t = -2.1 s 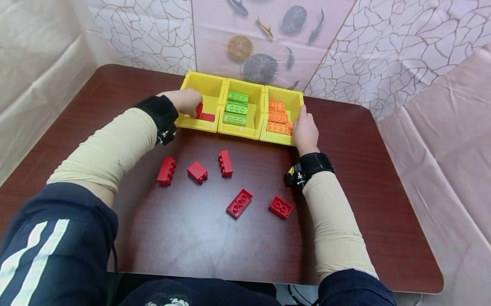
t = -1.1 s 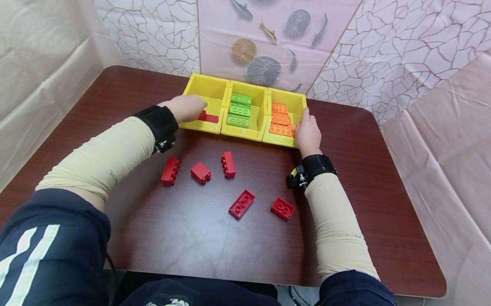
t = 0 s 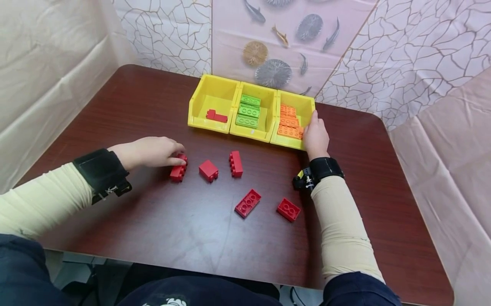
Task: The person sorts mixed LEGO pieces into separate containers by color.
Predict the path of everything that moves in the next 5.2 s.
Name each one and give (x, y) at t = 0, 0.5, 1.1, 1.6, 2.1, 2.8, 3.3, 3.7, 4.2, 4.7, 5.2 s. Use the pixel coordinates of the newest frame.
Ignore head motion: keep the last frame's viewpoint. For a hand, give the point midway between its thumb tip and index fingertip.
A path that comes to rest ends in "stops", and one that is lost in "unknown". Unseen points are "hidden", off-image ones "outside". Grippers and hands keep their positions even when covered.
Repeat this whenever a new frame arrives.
long red LEGO brick: (179, 169) (184, 168) (211, 112) (228, 100) (228, 106) (223, 110) stops
short red LEGO brick: (209, 171) (209, 171) (209, 171) (209, 171) (209, 171) (209, 171) (209, 171) (209, 171) (210, 170) (216, 109) (228, 94)
left hand: (190, 160) (197, 163) (221, 115) (232, 103) (231, 108) (232, 108) (222, 120) (216, 160) (214, 169) (221, 114) (229, 97)

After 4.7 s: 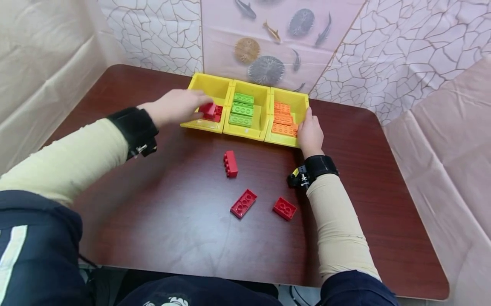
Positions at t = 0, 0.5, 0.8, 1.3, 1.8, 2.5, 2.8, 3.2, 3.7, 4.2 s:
short red LEGO brick: (208, 109) (221, 93) (223, 97) stops
long red LEGO brick: (231, 164) (231, 164) (231, 164) (231, 164) (231, 164) (231, 164) (231, 164) (229, 165) (208, 122) (214, 104)
left hand: (213, 113) (222, 96) (223, 97) (223, 104) (223, 104) (228, 147) (238, 164) (233, 162) (212, 125) (215, 109)

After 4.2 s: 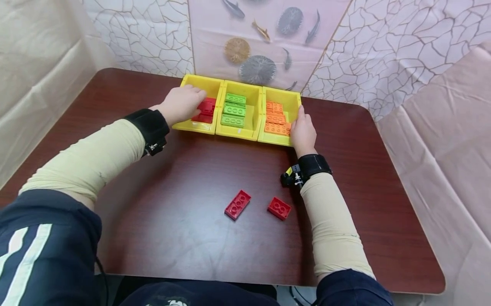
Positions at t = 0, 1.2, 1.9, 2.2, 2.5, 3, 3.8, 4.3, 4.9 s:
long red LEGO brick: (238, 205) (238, 205) (238, 205) (238, 205) (238, 205) (238, 205) (226, 177) (191, 113) (200, 114)
left hand: (206, 110) (212, 110) (210, 121) (213, 144) (222, 173) (238, 199) (231, 175) (195, 117) (201, 116)

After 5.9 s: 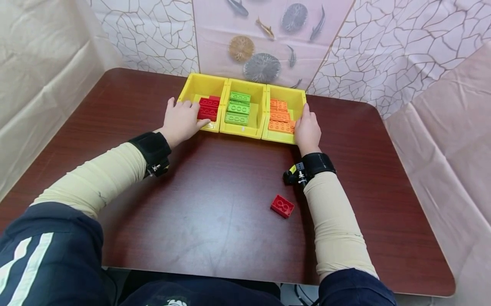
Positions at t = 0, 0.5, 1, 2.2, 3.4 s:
short red LEGO brick: (282, 206) (282, 206) (282, 206) (284, 206) (208, 102)
left hand: (208, 117) (206, 119) (246, 149) (285, 200) (211, 104)

